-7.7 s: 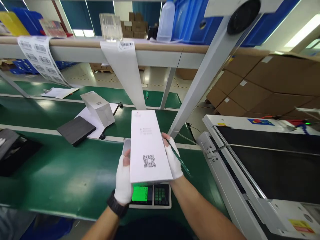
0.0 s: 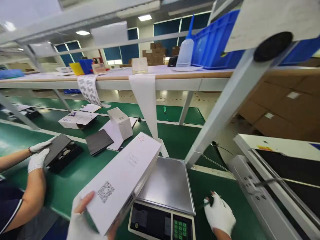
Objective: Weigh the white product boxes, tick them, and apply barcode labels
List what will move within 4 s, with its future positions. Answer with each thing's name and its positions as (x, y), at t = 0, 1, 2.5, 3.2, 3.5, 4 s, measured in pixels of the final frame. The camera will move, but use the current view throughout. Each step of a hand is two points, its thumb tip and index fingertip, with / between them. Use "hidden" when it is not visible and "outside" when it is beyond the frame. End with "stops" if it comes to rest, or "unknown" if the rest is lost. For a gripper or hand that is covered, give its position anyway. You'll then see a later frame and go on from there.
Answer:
white product box with QR code: (122, 180) (163, 165) hidden hidden (161, 164) (161, 164)
green pen: (211, 199) (215, 207) (178, 119) (181, 117) (201, 116) (157, 96)
right hand: (211, 197)/(210, 194) (210, 194)/(208, 189) (162, 125)/(163, 133) (166, 125)/(165, 131) (173, 109)/(170, 116) (148, 82)/(147, 71)

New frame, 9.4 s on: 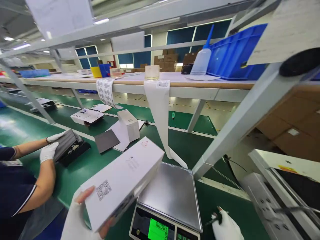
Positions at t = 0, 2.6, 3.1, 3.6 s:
white product box with QR code: (122, 181) hidden hidden (170, 165)
green pen: (216, 217) (189, 128) (191, 126) (228, 126)
right hand: (216, 211)/(214, 209) (174, 132)/(174, 139) (175, 131)/(175, 138) (193, 115)/(189, 121)

